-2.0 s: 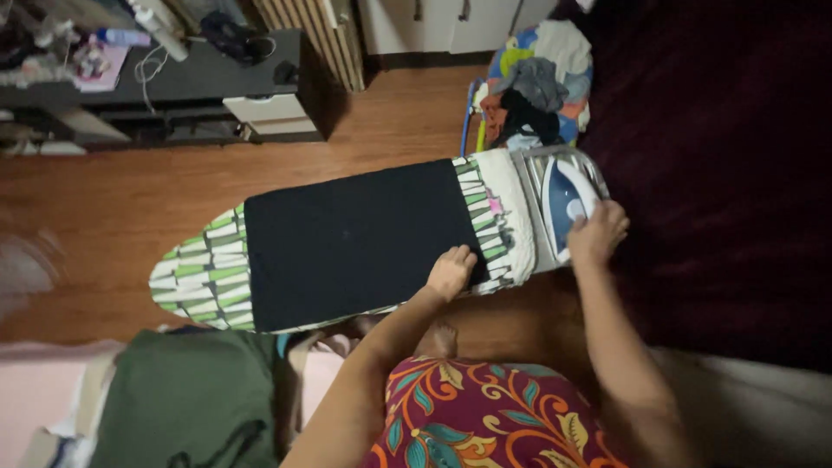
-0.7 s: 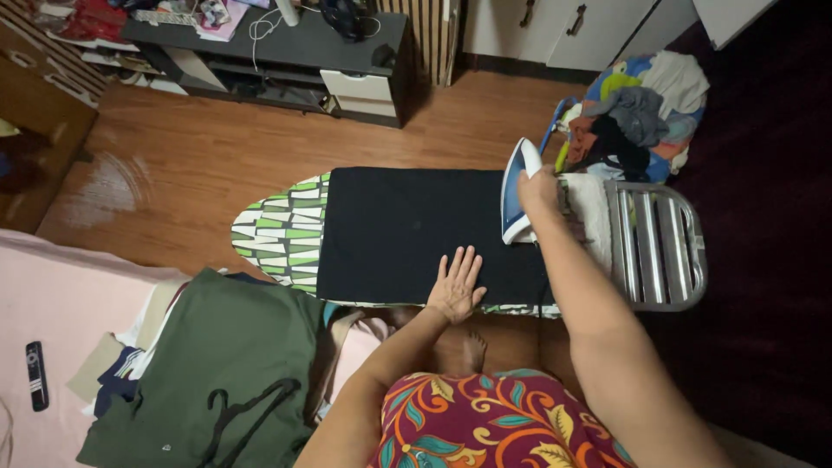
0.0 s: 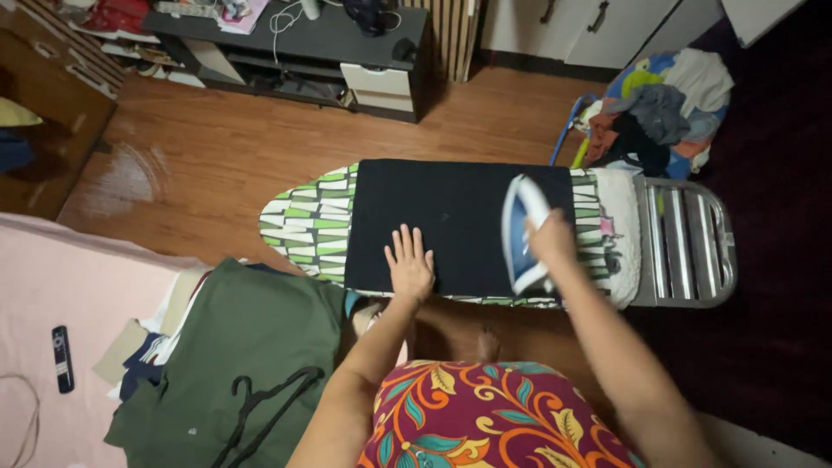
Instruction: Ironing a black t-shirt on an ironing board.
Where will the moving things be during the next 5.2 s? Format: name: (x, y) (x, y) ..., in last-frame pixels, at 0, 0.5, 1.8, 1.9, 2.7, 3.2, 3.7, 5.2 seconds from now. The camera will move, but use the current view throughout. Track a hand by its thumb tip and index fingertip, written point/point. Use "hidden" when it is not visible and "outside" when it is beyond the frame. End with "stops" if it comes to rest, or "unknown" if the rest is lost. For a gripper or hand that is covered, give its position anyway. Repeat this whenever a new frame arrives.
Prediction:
blue and white iron: (526, 235) (501, 197) (425, 250) (419, 232) (377, 210) (377, 259) (362, 276) (486, 216)
left hand: (433, 252)/(417, 228) (397, 256)/(382, 232) (352, 257)/(336, 258) (352, 258)/(336, 260) (346, 259)/(338, 262) (341, 261)/(337, 267) (337, 276)/(334, 283) (461, 257)/(437, 219)
right hand: (528, 217)/(551, 217) (499, 178)/(523, 182) (419, 237)/(441, 225) (410, 221)/(431, 212) (359, 194)/(380, 180) (363, 249)/(386, 233) (348, 270)/(369, 256) (483, 198)/(505, 195)

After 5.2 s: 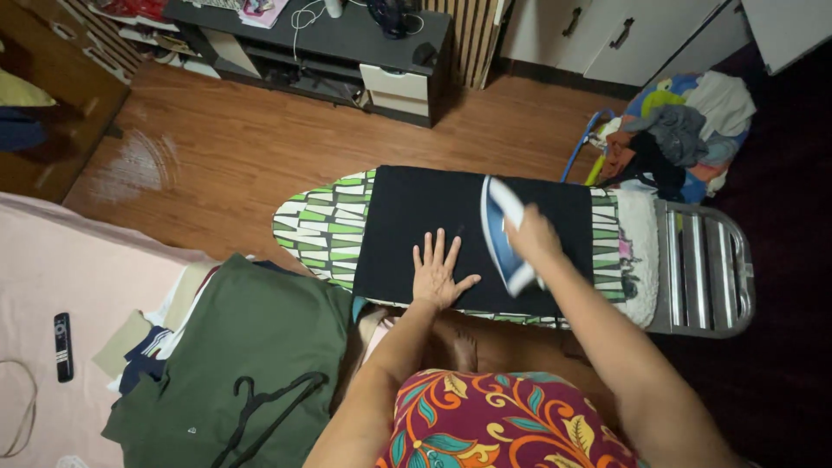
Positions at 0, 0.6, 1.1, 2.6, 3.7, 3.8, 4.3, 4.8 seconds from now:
blue and white iron: (507, 235) (547, 226) (533, 236) (564, 271) (501, 275) (539, 270) (584, 265) (569, 228)
left hand: (479, 276)/(456, 235) (478, 280)/(455, 239) (414, 268)/(399, 241) (415, 272)/(397, 251) (458, 253)/(440, 227) (489, 260)/(475, 232) (517, 281)/(509, 246) (493, 276)/(486, 245)
right hand: (506, 218)/(527, 216) (548, 211)/(571, 213) (533, 215)/(558, 219) (569, 254)/(591, 255) (500, 263)/(521, 258) (542, 256)/(563, 254) (588, 248)/(607, 250) (567, 210)/(589, 211)

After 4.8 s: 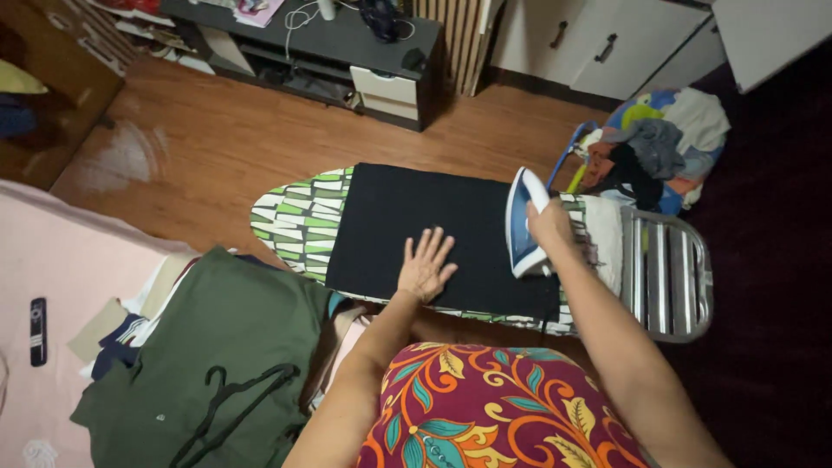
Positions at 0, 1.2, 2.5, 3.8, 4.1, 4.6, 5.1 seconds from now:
blue and white iron: (529, 224) (383, 197) (501, 235) (566, 245) (580, 246) (619, 304) (698, 292)
left hand: (453, 267)/(447, 236) (388, 259)/(365, 233) (459, 279)/(432, 238) (510, 305)/(517, 274) (516, 308)/(523, 278) (569, 294)/(576, 261) (607, 307)/(622, 278)
right hand: (526, 205)/(548, 208) (380, 183)/(401, 178) (500, 218)/(520, 217) (564, 229)/(583, 234) (578, 222)/(597, 230) (622, 284)/(643, 295) (696, 269)/(718, 277)

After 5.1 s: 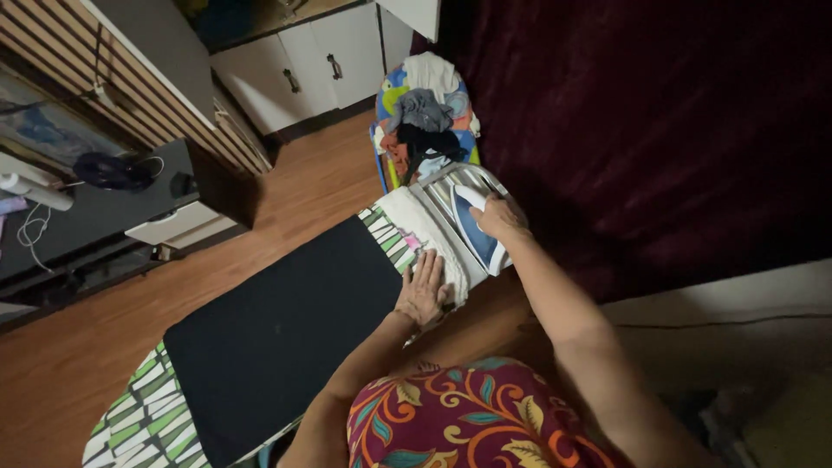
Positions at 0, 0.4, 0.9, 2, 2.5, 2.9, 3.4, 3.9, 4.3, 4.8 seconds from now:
blue and white iron: (480, 229) (479, 228) (472, 230) (472, 230) (472, 230) (472, 230) (472, 230) (471, 243) (421, 326) (371, 305)
black t-shirt: (283, 333) (283, 333) (283, 333) (304, 421) (296, 357) (322, 337) (299, 351) stops
left hand: (446, 287)/(438, 256) (429, 302)/(419, 272) (261, 372)/(228, 373) outside (244, 460)/(228, 463) (204, 376)/(199, 388) (230, 355)/(200, 360) (429, 371)/(424, 334) (362, 353)/(335, 328) (376, 368)/(338, 339)
right hand: (472, 209)/(492, 200) (472, 210)/(490, 196) (377, 294)/(392, 273) (455, 319)/(457, 308) (433, 306)/(437, 304) (397, 234)/(403, 233) (420, 216)/(428, 198) (475, 229)/(482, 231) (428, 303)/(447, 288) (370, 278)/(391, 266)

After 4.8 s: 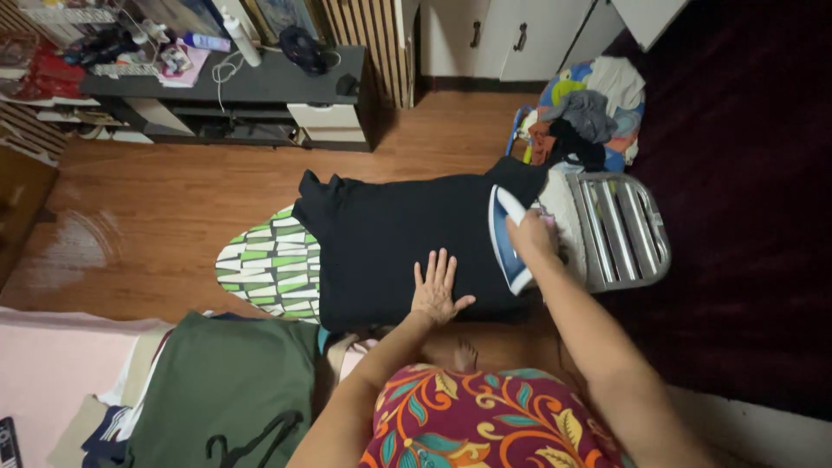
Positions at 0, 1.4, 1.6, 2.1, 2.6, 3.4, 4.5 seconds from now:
blue and white iron: (514, 239) (470, 232) (454, 277) (436, 230) (378, 234) (338, 247) (326, 307)
black t-shirt: (419, 250) (419, 250) (419, 250) (424, 249) (426, 251) (425, 253) (438, 253)
left hand: (474, 297)/(451, 257) (422, 280)/(412, 254) (407, 267)/(392, 242) (336, 269)/(309, 267) (326, 264)/(321, 271) (320, 265)/(314, 272) (327, 305)/(318, 304)
right hand: (508, 220)/(529, 220) (465, 214)/(486, 210) (449, 258)/(471, 249) (430, 209)/(452, 204) (374, 215)/(396, 207) (340, 226)/(365, 217) (325, 279)/(349, 268)

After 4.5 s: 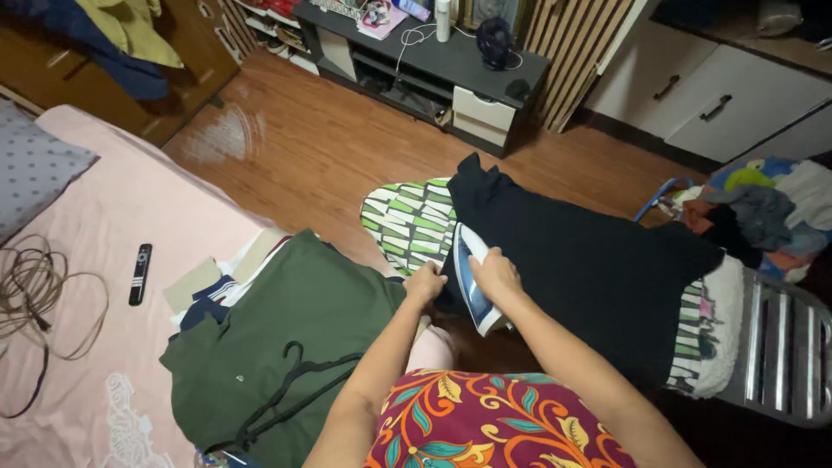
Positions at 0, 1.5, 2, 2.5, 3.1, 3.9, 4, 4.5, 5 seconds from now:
blue and white iron: (477, 278) (545, 264) (525, 227) (528, 255) (590, 237) (634, 299) (639, 327) (657, 326) (659, 327)
left hand: (446, 277)/(436, 273) (505, 266)/(491, 239) (481, 263)/(466, 239) (488, 264)/(472, 239) (521, 273)/(507, 246) (579, 309)/(561, 263) (580, 310)/(561, 263) (585, 312)/(567, 268) (597, 351)/(615, 324)
right hand: (470, 254)/(492, 254) (537, 242)/(559, 240) (513, 213)/(533, 208) (520, 233)/(539, 230) (586, 213)/(607, 217) (633, 276)/(653, 282) (638, 300)/(660, 306) (662, 300)/(680, 312) (668, 302)/(685, 313)

